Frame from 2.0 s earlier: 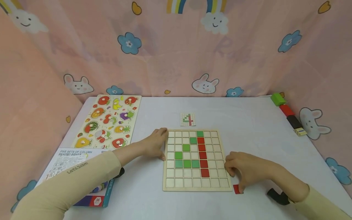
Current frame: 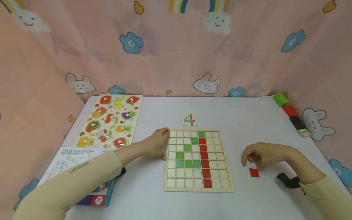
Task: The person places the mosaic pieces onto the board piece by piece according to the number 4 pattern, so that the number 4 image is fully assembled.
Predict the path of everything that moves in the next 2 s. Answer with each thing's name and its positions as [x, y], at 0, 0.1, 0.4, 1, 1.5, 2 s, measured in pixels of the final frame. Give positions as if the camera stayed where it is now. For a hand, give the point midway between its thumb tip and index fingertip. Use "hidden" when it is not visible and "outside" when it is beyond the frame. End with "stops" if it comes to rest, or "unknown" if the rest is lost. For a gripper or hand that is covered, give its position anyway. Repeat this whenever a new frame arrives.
red square mosaic tile: [254, 173] [254, 173] [253, 172] [235, 154] [215, 162] [214, 165]
right hand: [252, 168] [255, 169] [252, 171] [239, 155] [218, 162] [215, 163]

